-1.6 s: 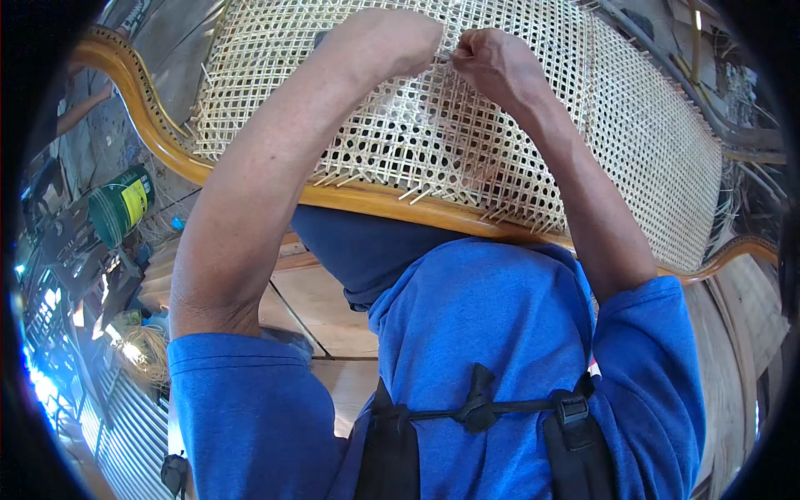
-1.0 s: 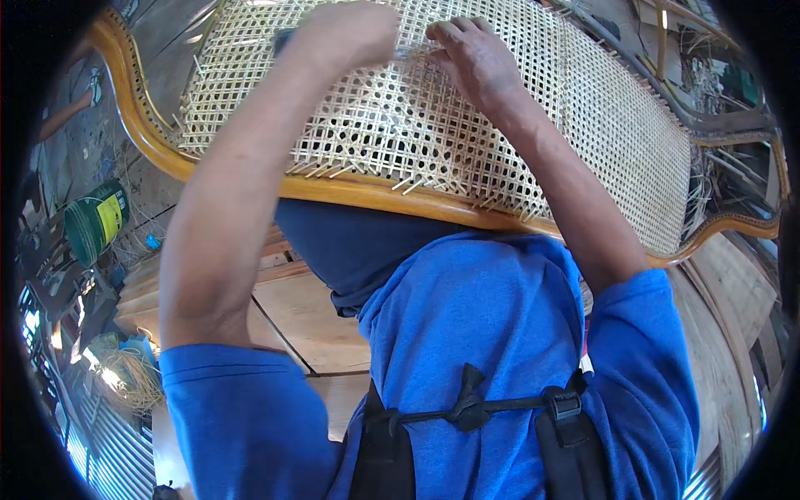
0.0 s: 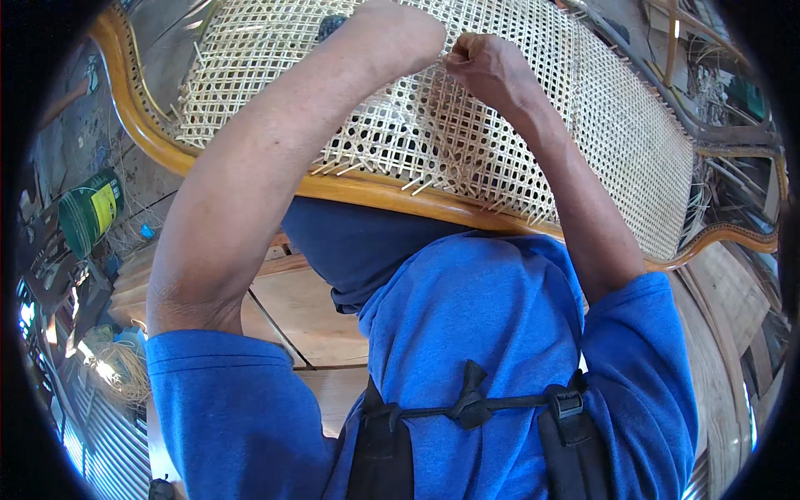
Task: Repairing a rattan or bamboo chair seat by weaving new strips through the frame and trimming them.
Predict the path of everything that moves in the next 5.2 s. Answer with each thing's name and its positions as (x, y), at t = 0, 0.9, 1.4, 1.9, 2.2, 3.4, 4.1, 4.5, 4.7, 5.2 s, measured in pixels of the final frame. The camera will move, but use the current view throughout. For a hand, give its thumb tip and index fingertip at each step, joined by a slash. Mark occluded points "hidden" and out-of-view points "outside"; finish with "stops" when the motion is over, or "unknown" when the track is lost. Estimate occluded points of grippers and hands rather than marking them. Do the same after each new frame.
metal weaving tool with dark wrapped handle: (378, 41) (305, 48) (369, 41) (279, 72) (308, 57) hidden (277, 105) (340, 76) (365, 91) (267, 165)
thin pale rattan strip: (446, 57) (402, 38) (438, 48) (400, 55) (392, 43) hidden (415, 50) (467, 55) (472, 50) (352, 85)
left hand: (410, 53)/(398, 51) (336, 34)/(325, 34) (401, 54)/(392, 50) (327, 70)/(314, 64) (344, 37)/(330, 32) (388, 51)/(374, 41) (335, 75)/(309, 83) (360, 79)/(347, 89) (402, 71)/(412, 75) (277, 169)/(265, 171)
right hand: (447, 56)/(460, 65) (394, 39)/(397, 36) (427, 56)/(434, 58) (412, 46)/(423, 35) (393, 48)/(396, 44) (410, 58)/(406, 43) (438, 45)/(446, 30) (488, 53)/(492, 52) (491, 29)/(488, 39) (457, 61)/(461, 50)

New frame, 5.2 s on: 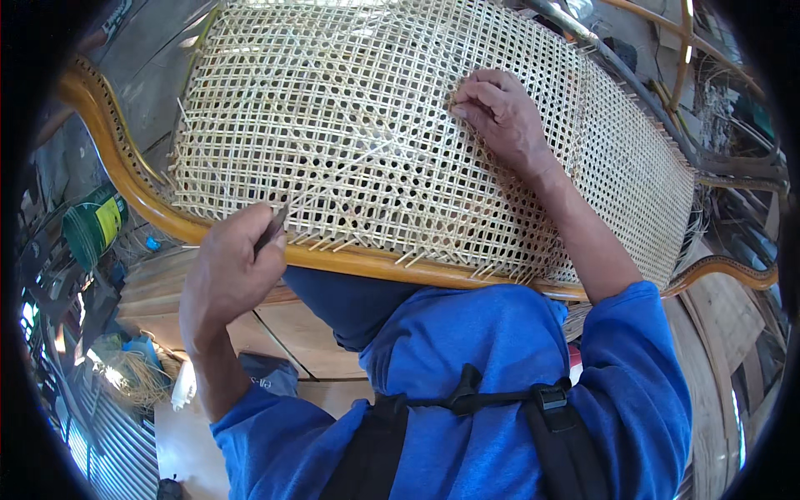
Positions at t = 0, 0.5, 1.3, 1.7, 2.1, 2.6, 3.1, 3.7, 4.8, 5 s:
metal weaving tool with dark wrapped handle: (268, 235) (294, 252) (259, 359) (471, 171) (460, 162) (466, 149) (459, 145) (459, 189) (472, 191) (404, 245)
thin pale rattan strip: (340, 175) (344, 203) (358, 204) (412, 115) (419, 118) (422, 104) (420, 107) (423, 139) (431, 147) (346, 198)
left hand: (277, 240)/(266, 241) (304, 260)/(297, 266) (218, 334)/(240, 301) (393, 125)/(404, 106) (401, 123)/(418, 100) (401, 118)/(417, 85) (399, 122)/(415, 99) (402, 154)/(417, 127) (431, 162)/(437, 155) (406, 235)/(437, 239)
right hand: (453, 110)/(458, 96) (493, 104)/(484, 87) (336, 284)/(322, 253) (451, 156)/(455, 166) (441, 140)/(447, 166) (447, 124)/(450, 147) (440, 127)/(446, 145) (440, 171)/(443, 192) (456, 180)/(463, 186) (413, 265)/(427, 238)

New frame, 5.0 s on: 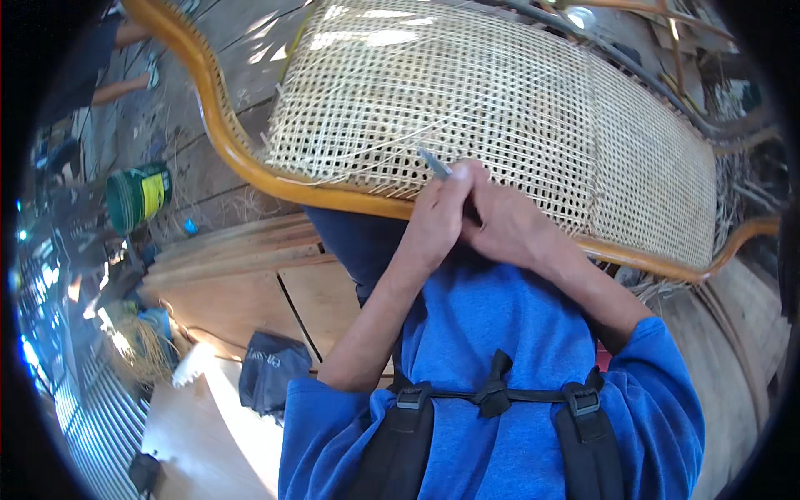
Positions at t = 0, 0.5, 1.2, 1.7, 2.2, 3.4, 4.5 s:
metal weaving tool with dark wrapped handle: (452, 187) (319, 261) (375, 127) (388, 131) (379, 120) stops
thin pale rattan strip: (406, 137) (378, 143) (440, 120) (435, 124) (446, 121) (438, 123) (437, 124)
left hand: (456, 165)/(481, 185) (290, 237)/(322, 224) (404, 119)/(391, 123) (399, 125)/(392, 126) (402, 121)/(401, 121) (416, 121)/(402, 120) (400, 123)/(394, 122)
right hand: (460, 207)/(471, 191) (381, 136)/(390, 133) (453, 117)/(461, 121) (439, 122)/(450, 126) (455, 116)/(467, 118) (446, 122)/(443, 125) (439, 125)/(447, 130)

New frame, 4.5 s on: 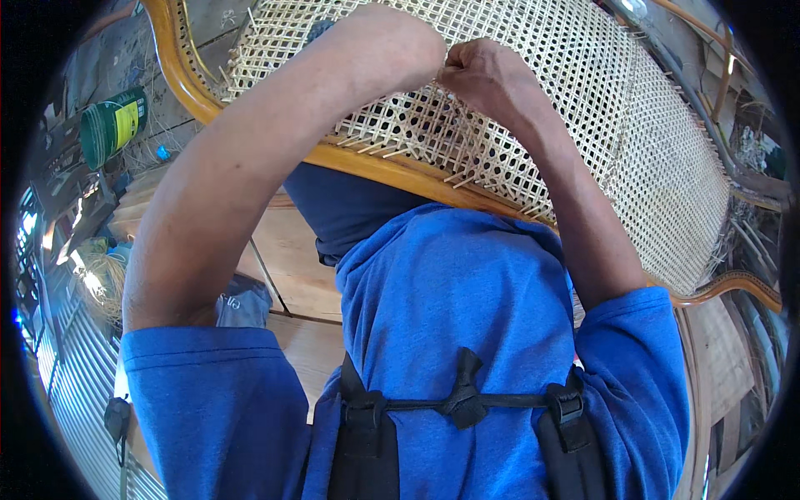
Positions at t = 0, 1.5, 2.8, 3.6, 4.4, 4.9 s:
metal weaving tool with dark wrapped handle: (369, 54) (349, 66) (309, 88) (336, 70) (321, 97) (271, 96)
thin pale rattan strip: (442, 71) (430, 77) (394, 77) (414, 81) (403, 77) (386, 82)
left hand: (395, 63)/(388, 60) (379, 65)/(374, 64) (348, 79)/(325, 84) (363, 76)/(360, 76) (369, 92)/(361, 89) (331, 82)/(297, 85)
right hand: (444, 73)/(452, 80) (434, 83)/(442, 86) (400, 74)/(402, 71) (420, 85)/(427, 89) (415, 83)/(424, 79) (428, 81)/(431, 68)

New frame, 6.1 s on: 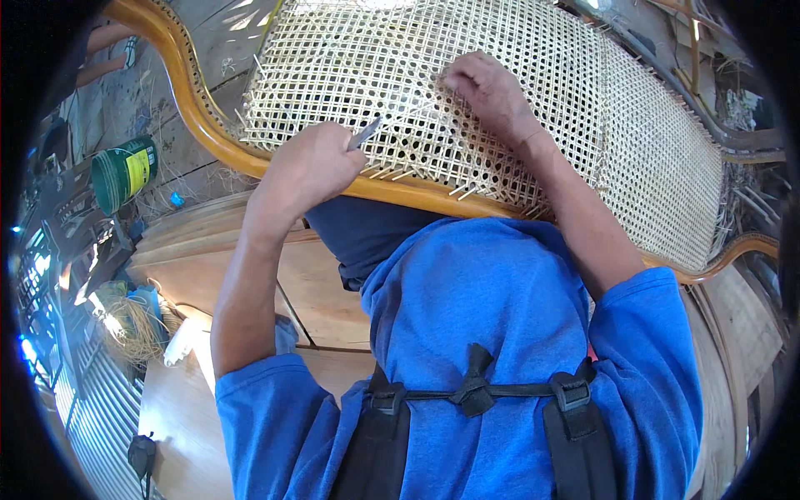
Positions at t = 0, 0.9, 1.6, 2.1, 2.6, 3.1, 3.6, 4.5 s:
metal weaving tool with dark wrapped handle: (335, 152) (310, 134) (318, 120) (334, 128) (289, 119) (295, 138) (307, 141) (304, 137)
thin pale rattan strip: (400, 114) (385, 117) (386, 110) (383, 116) (334, 129) (376, 117) stops
left hand: (352, 156)/(335, 168) (342, 120)/(333, 122) (360, 119)/(336, 119) (357, 126)/(337, 122) (309, 119)/(293, 126) (329, 129)/(320, 128) (345, 135)/(335, 134) (354, 132)/(335, 129)
right hand: (448, 80)/(448, 77) (395, 122)/(406, 120) (389, 113)/(391, 100) (392, 118)/(397, 112) (347, 124)/(347, 118) (387, 120)/(404, 118) (394, 123)/(403, 127) (391, 125)/(387, 121)

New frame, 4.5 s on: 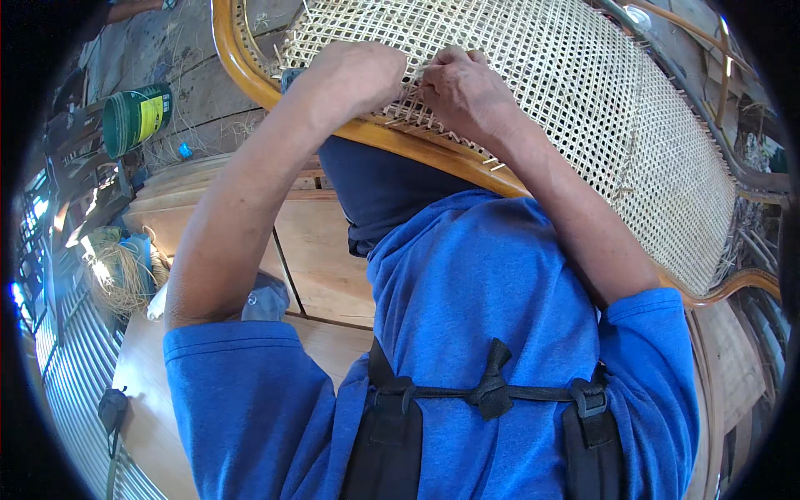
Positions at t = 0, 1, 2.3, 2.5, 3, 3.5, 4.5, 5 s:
metal weaving tool with dark wrapped handle: (341, 84) (311, 86) (301, 67) (297, 62) (322, 84) (348, 82) (271, 139) (281, 98)
thin pale rattan strip: (414, 82) (393, 90) (367, 92) (353, 101) (395, 90) (412, 91) (340, 114) (350, 112)
left hand: (394, 88)/(375, 82) (359, 87)/(333, 82) (327, 53)/(310, 58) (322, 45)/(305, 55) (354, 78)/(348, 76) (366, 85)/(367, 80) (311, 112)/(290, 126) (297, 84)/(289, 84)
right hand: (433, 89)/(427, 86) (414, 82)/(410, 73) (398, 55)/(395, 72) (383, 85)/(383, 81) (404, 88)/(405, 87) (415, 92)/(423, 92) (365, 101)/(356, 101) (372, 106)/(366, 95)

